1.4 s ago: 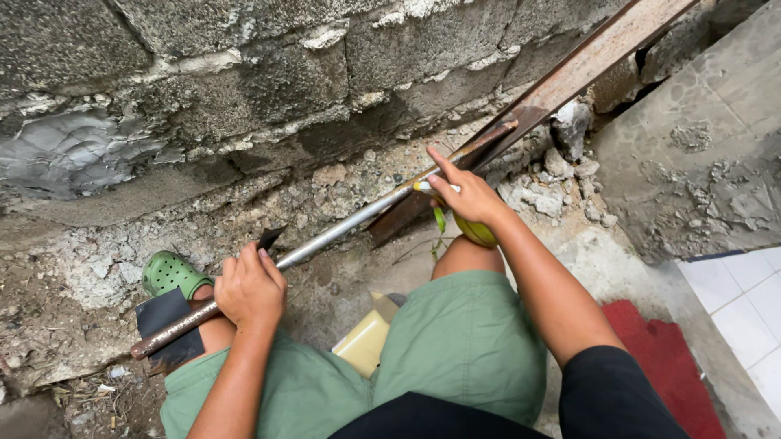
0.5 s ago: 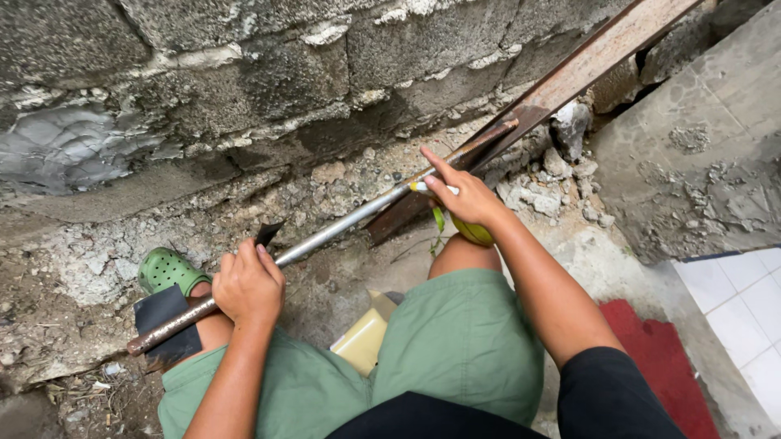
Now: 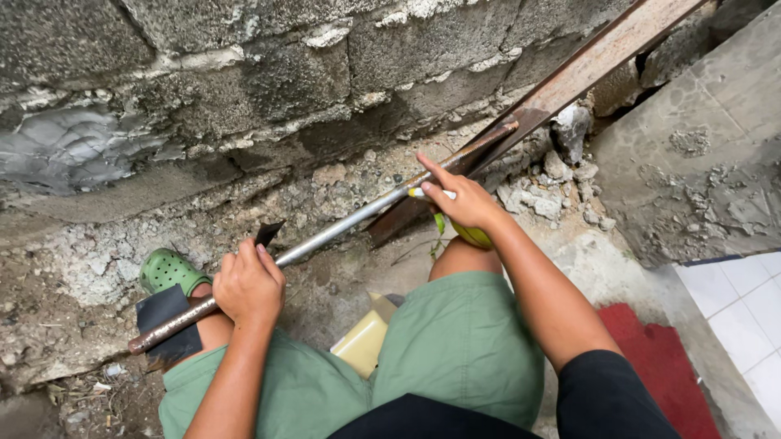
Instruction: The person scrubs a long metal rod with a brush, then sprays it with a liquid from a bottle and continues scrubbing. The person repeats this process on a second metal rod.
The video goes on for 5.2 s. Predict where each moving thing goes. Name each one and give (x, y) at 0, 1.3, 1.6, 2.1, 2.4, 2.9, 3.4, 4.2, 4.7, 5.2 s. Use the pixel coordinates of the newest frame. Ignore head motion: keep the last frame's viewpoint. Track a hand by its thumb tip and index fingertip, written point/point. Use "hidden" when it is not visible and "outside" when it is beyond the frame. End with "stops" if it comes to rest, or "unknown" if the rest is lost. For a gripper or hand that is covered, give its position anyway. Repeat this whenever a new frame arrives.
yellow-green spray bottle: (466, 227) (430, 228) (446, 223) (474, 226) (491, 224) (495, 220) (501, 215) (487, 219) (498, 258) (473, 282)
small black sandpaper piece: (267, 233) (270, 232) (270, 232) (271, 230) (269, 231) (268, 230) (269, 229) (267, 235) (250, 254) (234, 263)
left hand: (261, 247)/(255, 242) (264, 245)/(258, 242) (264, 245)/(259, 243) (263, 244)/(256, 240) (262, 245)/(255, 243) (261, 245)/(255, 240) (263, 244)/(255, 240) (261, 248)/(256, 248) (244, 265)/(234, 264) (230, 276)/(219, 277)
right hand: (428, 189)/(424, 153) (375, 200)/(366, 156) (390, 198)/(388, 155) (435, 181)/(443, 149) (465, 171)/(470, 144) (477, 163)/(489, 137) (493, 152)/(510, 134) (457, 168)/(454, 139) (499, 234)/(513, 224) (473, 266)/(480, 268)

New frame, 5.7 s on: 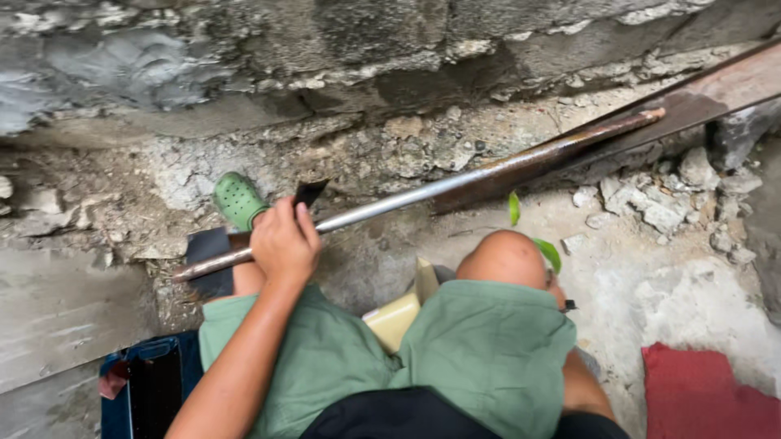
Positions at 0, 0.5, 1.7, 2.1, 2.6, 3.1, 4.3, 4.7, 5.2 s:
long metal rod: (419, 194) (410, 194) (386, 205) stops
small black sandpaper piece: (310, 193) (332, 185) hidden hidden hidden hidden hidden hidden hidden
left hand: (301, 205)/(293, 200) (321, 198)/(316, 192) (373, 219)/(338, 219) (373, 221)/(338, 224) stops
right hand: (543, 263)/(557, 259) (424, 189)/(432, 153) (528, 154)/(528, 127) (539, 157)/(535, 134) (553, 148)/(551, 123) (561, 142)/(562, 120) (524, 169)/(520, 143) (496, 183)/(484, 164) (502, 177)/(493, 158)

